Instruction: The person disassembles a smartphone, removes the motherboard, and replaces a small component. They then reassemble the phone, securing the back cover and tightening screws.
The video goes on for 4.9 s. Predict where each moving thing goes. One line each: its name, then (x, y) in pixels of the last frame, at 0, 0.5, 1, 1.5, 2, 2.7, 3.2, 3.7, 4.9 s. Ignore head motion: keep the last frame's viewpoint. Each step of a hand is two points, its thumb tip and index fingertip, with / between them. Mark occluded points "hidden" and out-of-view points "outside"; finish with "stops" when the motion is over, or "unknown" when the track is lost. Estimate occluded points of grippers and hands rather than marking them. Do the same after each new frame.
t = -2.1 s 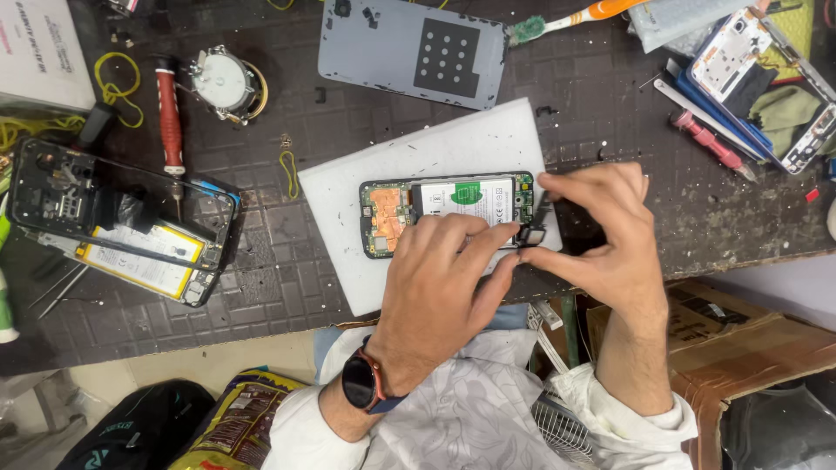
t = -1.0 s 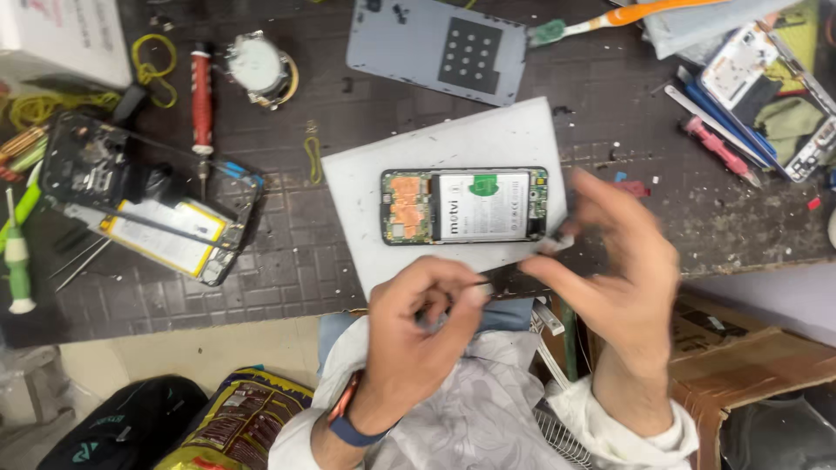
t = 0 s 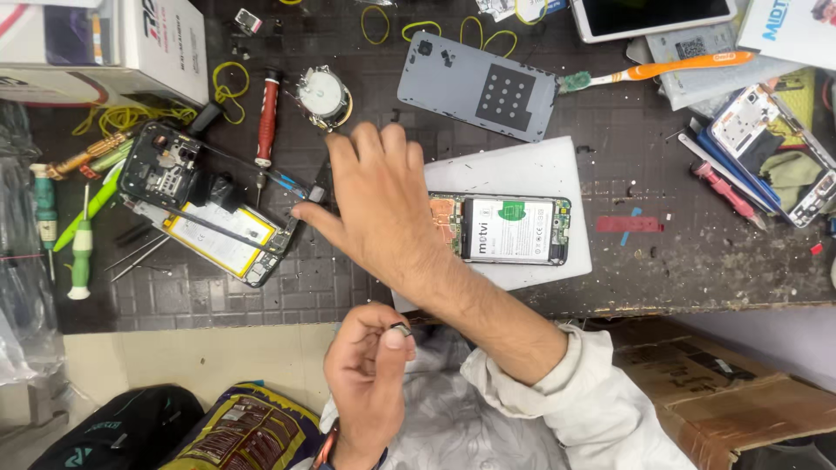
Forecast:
black loudspeaker module with silver square: (320, 185) (341, 211) stops
small black square gasket: (400, 329) (372, 333) (474, 335) (533, 318) (572, 247) (571, 247) hidden hidden (572, 249)
left hand: (398, 331)/(402, 329) (368, 337)/(371, 340) (477, 343)/(463, 352) (536, 325)/(526, 324) (555, 272)/(558, 239) (550, 265)/(555, 233) stops
right hand: (302, 212)/(333, 136) (338, 242)/(354, 167) (480, 354)/(481, 320) (540, 325)/(547, 302) (571, 264)/(578, 231) (577, 253)/(580, 234) (582, 271)/(569, 240) (581, 269)/(576, 237) (585, 264)/(579, 239)

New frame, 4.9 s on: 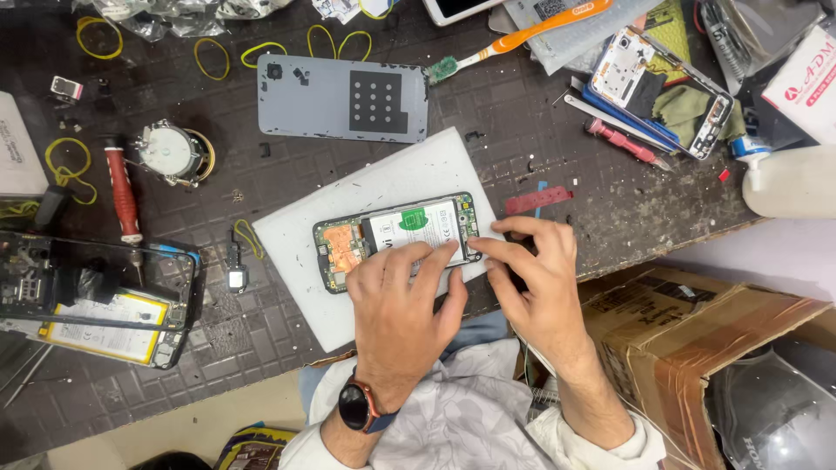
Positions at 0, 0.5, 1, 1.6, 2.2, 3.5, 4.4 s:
left hand: (457, 275)/(450, 244) (455, 276)/(449, 244) (456, 276)/(448, 245) (456, 276)/(449, 245) (378, 329)/(365, 333) (294, 365)/(273, 373) (253, 391)/(226, 422)
right hand: (490, 263)/(474, 242) (490, 263)/(484, 240) (486, 264)/(475, 245) (487, 270)/(473, 245) (652, 192)/(668, 163) (592, 180)/(600, 163) (47, 103)/(33, 85)

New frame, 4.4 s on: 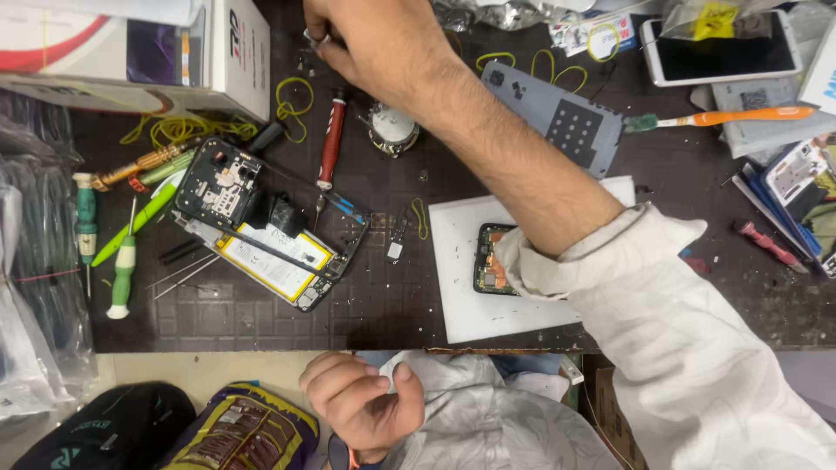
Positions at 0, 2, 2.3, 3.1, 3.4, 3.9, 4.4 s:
left hand: (402, 361)/(382, 381) (442, 357)/(429, 362) (492, 325)/(473, 272) (515, 314)/(487, 232) stops
right hand: (323, 47)/(324, 30) (469, 96)/(488, 84) (665, 238)/(673, 220) (545, 272)/(543, 255) (537, 273)/(520, 261) (536, 277)/(514, 261) (532, 274)/(511, 258)

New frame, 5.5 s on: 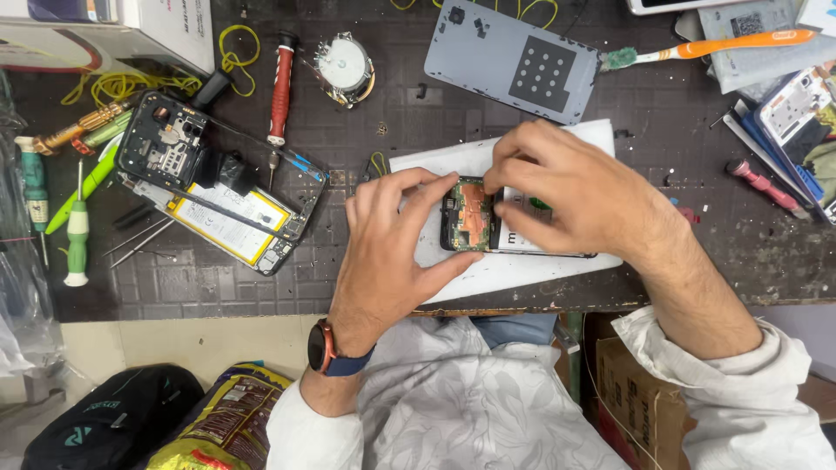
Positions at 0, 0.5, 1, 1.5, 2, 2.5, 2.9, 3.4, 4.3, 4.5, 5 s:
green motherboard with copper foil: (470, 215) (470, 215) (470, 215) (470, 218) (469, 222) (469, 224) (455, 230) (455, 304) (467, 310) (506, 331) (513, 300)
small square camera module: hidden hidden hidden hidden hidden (648, 218) (648, 218) (646, 226) (650, 326) (621, 357) (612, 344)
left hand: (477, 261)/(452, 178) (477, 260)/(458, 177) (477, 258)/(456, 182) (477, 261)/(450, 186) (479, 266)/(451, 190) (479, 265)/(449, 191) (463, 267)/(433, 195) (470, 361)/(451, 246) (468, 351)/(470, 241) (519, 361)/(502, 263) (519, 309)/(503, 273)
right hand: (506, 213)/(495, 191) (505, 214)/(505, 210) (514, 203)/(481, 205) (512, 208)/(486, 195) (508, 196)/(479, 187) (604, 107)/(592, 105) (754, 152)/(767, 151) (634, 236)/(642, 211) (632, 332)/(653, 325) (604, 357)/(618, 348) (600, 352)/(612, 335)

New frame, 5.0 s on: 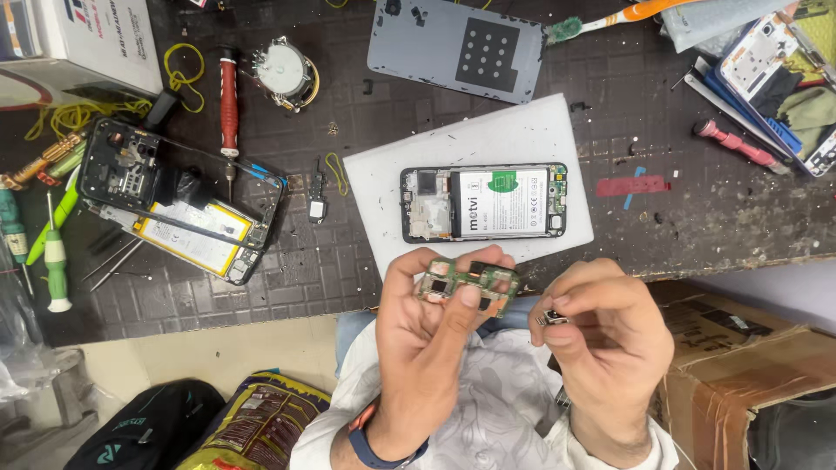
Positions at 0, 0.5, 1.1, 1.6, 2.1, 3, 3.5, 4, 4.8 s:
green motherboard with copper foil: (468, 283) (473, 287) (494, 291) (492, 306) (495, 322) (512, 364) (516, 375) (520, 381) (526, 395)
small square camera module: (553, 317) (542, 303) (530, 295) (530, 303) (534, 314) (541, 353) (544, 359) (549, 367) (552, 377)
left hand: (467, 292)/(451, 257) (475, 298)/(457, 285) (506, 300)/(503, 270) (505, 314)/(507, 285) (516, 331)/(511, 297) (526, 367)/(520, 342) (532, 378)/(517, 349) (529, 381)/(524, 357) (532, 392)/(531, 370)
right hand: (548, 327)/(563, 308) (536, 306)/(557, 287) (530, 302)/(550, 294) (524, 309)/(551, 293) (531, 316)/(553, 302) (533, 363)/(569, 340) (539, 368)/(569, 346) (549, 379)/(561, 367) (551, 374)/(573, 368)

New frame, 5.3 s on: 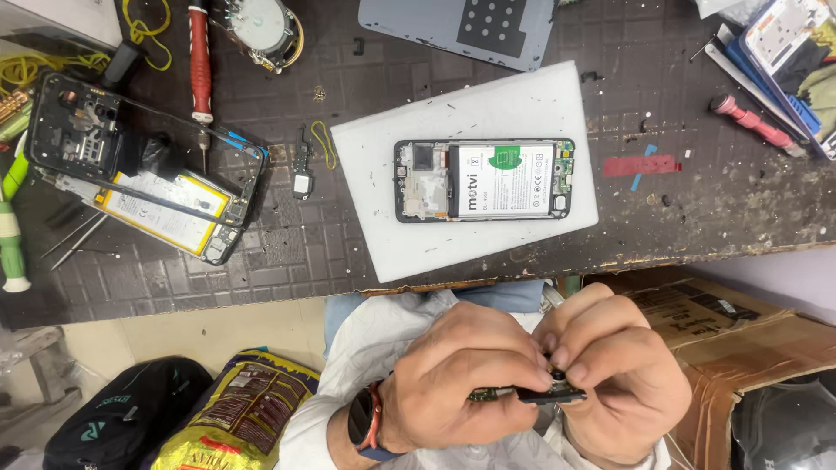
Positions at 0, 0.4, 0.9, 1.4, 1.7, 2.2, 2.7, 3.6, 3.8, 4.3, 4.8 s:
green motherboard with copper foil: (526, 394) (522, 380) (517, 362) (515, 355) (509, 340) (460, 345) (426, 352) (383, 270) (408, 274) (449, 289) (478, 305)
small square camera module: (558, 376) (552, 365) (551, 356) (547, 351) hidden hidden hidden hidden hidden hidden hidden
tiny black component with flex connector: hidden hidden hidden hidden hidden hidden hidden hidden outside (543, 249) (560, 317)
left hand: (541, 400)/(534, 372) (539, 377)/(528, 352) (533, 368)/(521, 344) (531, 357)/(521, 335) (527, 354)/(515, 329) (480, 349)/(467, 330) (446, 354)/(431, 340) (395, 280)/(381, 229) (417, 287)/(404, 238) (453, 295)/(451, 264) (482, 311)/(483, 284)
right hand: (556, 390)/(575, 367) (551, 374)/(566, 357) (548, 370)/(568, 353) (543, 361)/(563, 342) (537, 351)/(563, 325) (622, 359)/(590, 320) (393, 65)/(384, 42) outside outside (557, 254)/(561, 236) (563, 327)/(581, 321)

